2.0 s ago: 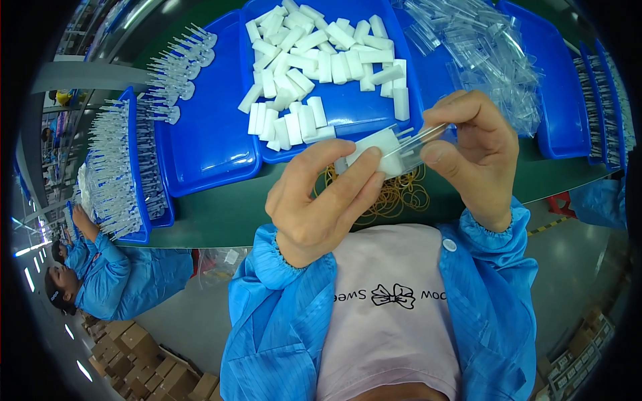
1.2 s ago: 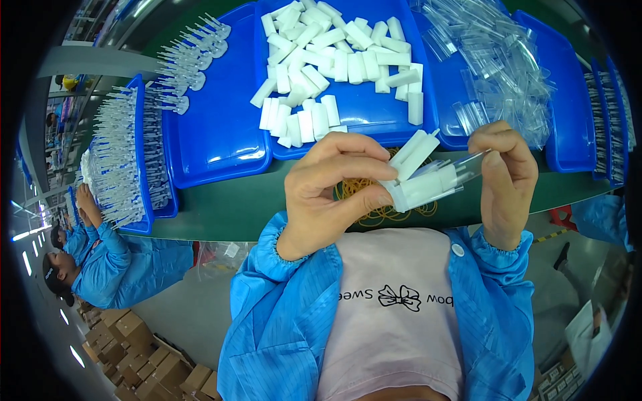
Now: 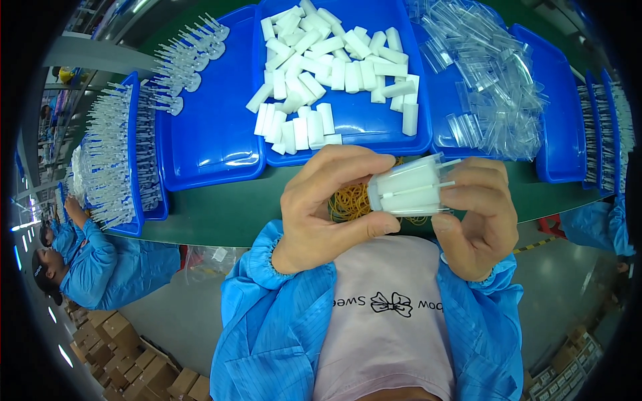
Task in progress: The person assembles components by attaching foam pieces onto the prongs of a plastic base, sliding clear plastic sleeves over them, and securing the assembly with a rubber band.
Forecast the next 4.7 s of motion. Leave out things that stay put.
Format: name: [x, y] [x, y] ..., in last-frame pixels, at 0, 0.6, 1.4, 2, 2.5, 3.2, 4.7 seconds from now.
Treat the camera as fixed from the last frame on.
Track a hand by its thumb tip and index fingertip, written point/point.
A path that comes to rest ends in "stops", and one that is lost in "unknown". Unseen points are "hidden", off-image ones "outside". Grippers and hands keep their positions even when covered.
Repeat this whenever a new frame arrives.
pronged plastic base with foam pieces: [407, 187] [397, 183] [381, 169] [387, 190] [393, 195] [400, 211] [406, 192]
clear plastic sleeve: hidden hidden [461, 146] [434, 169] [425, 169] [426, 177] [416, 208]
left hand: [398, 229]/[383, 161] [379, 208]/[377, 173] [367, 193]/[359, 157] [371, 205]/[373, 167] [366, 191]/[378, 166] [383, 201]/[390, 178] [378, 214]/[378, 172]
right hand: [427, 215]/[446, 194] [421, 213]/[425, 199] [489, 155]/[491, 119] [464, 181]/[457, 145] [455, 178]/[455, 151] [452, 175]/[442, 149] [435, 205]/[445, 184]

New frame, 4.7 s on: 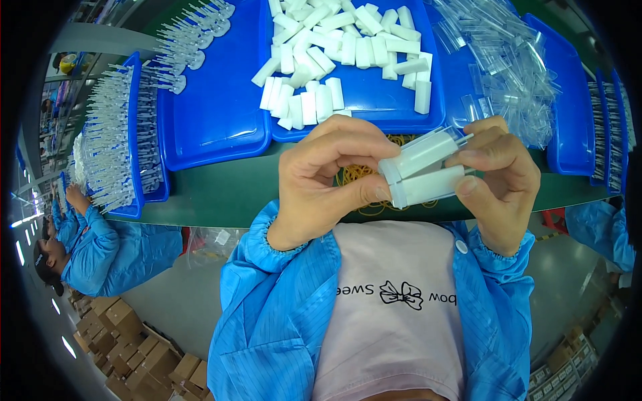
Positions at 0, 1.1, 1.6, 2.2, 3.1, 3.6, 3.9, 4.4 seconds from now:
pronged plastic base with foam pieces: [421, 168] [223, 143] [305, 170] [341, 167] [363, 166] [353, 170] [363, 166] [309, 165]
yellow rubber band: hidden hidden [322, 143] [315, 189] [331, 204] [324, 204] [335, 200] [291, 186]
left hand: [392, 192]/[393, 146] [225, 135]/[215, 102] [339, 178]/[320, 127] [363, 188]/[358, 156] [386, 175]/[377, 152] [389, 184]/[377, 154] [397, 175]/[382, 152] [347, 189]/[342, 154]
right hand: [451, 185]/[462, 162] [351, 148]/[342, 140] [340, 132]/[341, 124] [348, 240]/[329, 234] [360, 250]/[353, 245] [365, 247]/[344, 251] [366, 236]/[361, 244] [396, 198]/[403, 186]

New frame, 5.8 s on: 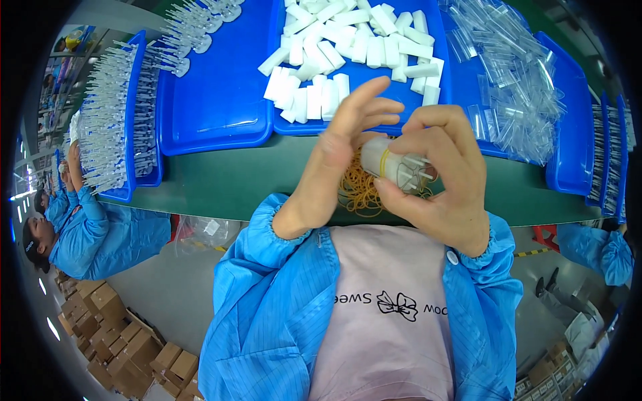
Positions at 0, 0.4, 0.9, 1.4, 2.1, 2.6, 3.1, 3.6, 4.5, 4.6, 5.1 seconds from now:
pronged plastic base with foam pieces: [394, 164] [415, 148] [423, 159] [408, 150] [410, 176] [404, 175] [386, 159] [392, 169] [394, 172] [394, 170] [396, 167]
yellow rubber band: [384, 163] [441, 144] [449, 148] [417, 161] [409, 202] [401, 201] [386, 182] [391, 187] [393, 188] [391, 186] [395, 182]
left hand: [327, 142]/[385, 86] [402, 186]/[388, 118] [404, 200]/[399, 139] [379, 163]/[373, 104] [389, 234]/[378, 108] [377, 244]/[350, 102] [374, 155]/[372, 88] [383, 154]/[392, 106] [368, 142]/[410, 122] [374, 141]/[409, 125] [369, 134]/[409, 121]
right hand: [387, 178]/[401, 149] [437, 142]/[426, 116] [450, 152]/[426, 129] [420, 205]/[411, 106] [412, 226]/[429, 128] [406, 232]/[424, 122] [402, 212]/[420, 117] [403, 212]/[411, 143] [399, 215]/[409, 136] [402, 207]/[410, 136] [398, 214]/[412, 129]

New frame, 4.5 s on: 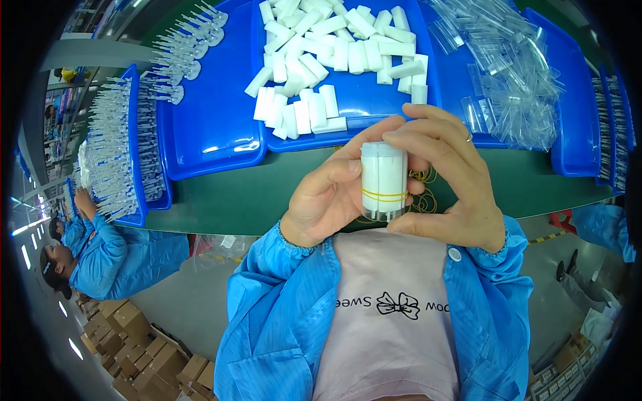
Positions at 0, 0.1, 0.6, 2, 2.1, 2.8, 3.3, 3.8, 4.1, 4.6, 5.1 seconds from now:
pronged plastic base with foam pieces: [384, 180] [385, 178] [386, 175] [383, 148] [386, 148] [388, 166] [385, 151] [377, 161] [383, 164] outside outside
yellow rubber band: [384, 196] [383, 194] [386, 190] [389, 156] [392, 152] [392, 182] [389, 176] [384, 178] [386, 192] hidden hidden
left hand: [352, 155]/[399, 125] [358, 152]/[399, 128] [354, 146]/[399, 124] [397, 184]/[349, 118] [397, 185]/[348, 117] [390, 219]/[342, 136] [385, 198]/[358, 149] [393, 200]/[368, 144] [384, 213]/[368, 144] [227, 127]/[215, 97] [218, 46]/[212, 31]
right hand: [395, 222]/[394, 143] [398, 213]/[395, 143] [394, 221]/[397, 136] [384, 180]/[398, 129] [384, 184]/[403, 129] [414, 218]/[395, 103] [385, 200]/[394, 102] [388, 205]/[388, 110] [404, 193]/[378, 118] outside outside

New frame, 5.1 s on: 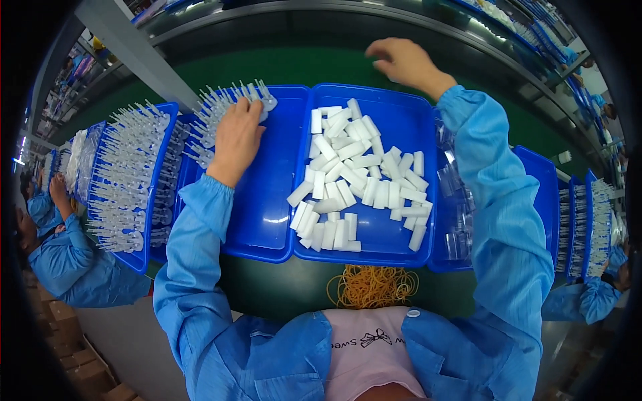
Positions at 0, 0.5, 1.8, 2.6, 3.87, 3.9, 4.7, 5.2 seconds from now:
pronged plastic base with foam pieces: [343, 108] [280, 134] stops
pronged plastic base: [265, 101] [274, 151] [368, 292] [379, 293] [389, 307] [389, 307] [384, 302] [376, 284]
white foam piece: hidden hidden [412, 265] [397, 288] [408, 296] [408, 296] [405, 301] [398, 278]
white foam piece: hidden hidden [425, 218] [425, 218] [429, 251] [429, 252] [408, 280] [393, 269]
left hand: [262, 127]/[263, 110] [272, 165]/[272, 144] [363, 303]/[366, 287] [374, 299]/[375, 283] [381, 315]/[390, 298] [381, 315]/[390, 299] [380, 310]/[390, 280] [368, 290]/[371, 269]
right hand: [380, 66]/[372, 56] [359, 98]/[357, 87] [426, 252]/[416, 243] [412, 277]/[403, 268] [446, 240]/[423, 236] [447, 241]/[424, 235] [428, 267]/[414, 256] [424, 259]/[420, 239]

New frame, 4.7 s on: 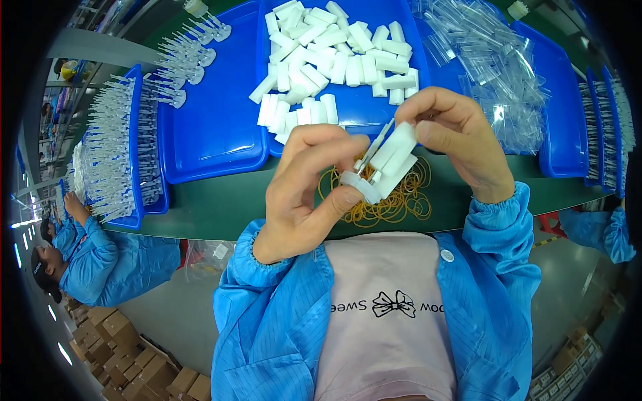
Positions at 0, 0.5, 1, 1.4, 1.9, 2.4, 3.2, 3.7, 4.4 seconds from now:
pronged plastic base: [365, 180] [359, 163] [346, 153] [356, 169] [367, 172] [356, 151] [387, 168] [386, 170] [372, 157]
white foam piece: [395, 175] [385, 152] [365, 138] [377, 151] [392, 160] [377, 133] hidden hidden hidden
white foam piece: [394, 146] [373, 138] hidden hidden hidden hidden hidden hidden hidden
white foam piece: [398, 81] [398, 81] [397, 79] [396, 95] [396, 123] [360, 126] [402, 142] [404, 148] hidden
white foam piece: hidden hidden hidden hidden hidden [406, 80] [415, 81] [405, 98] [388, 132]
left hand: [365, 194]/[364, 146] [350, 174]/[346, 144] [337, 160]/[339, 139] [344, 177]/[346, 155] [364, 184]/[367, 153] [352, 164]/[344, 141] [370, 178]/[380, 158] [375, 181]/[384, 163] [368, 162]/[348, 121]
right hand: [419, 127]/[398, 117] [412, 118]/[401, 96] [404, 90]/[399, 76] [404, 106]/[398, 87] [411, 105]/[393, 77] [404, 95]/[404, 71] [433, 78]/[404, 55] [431, 81]/[398, 64] [404, 121]/[398, 109]

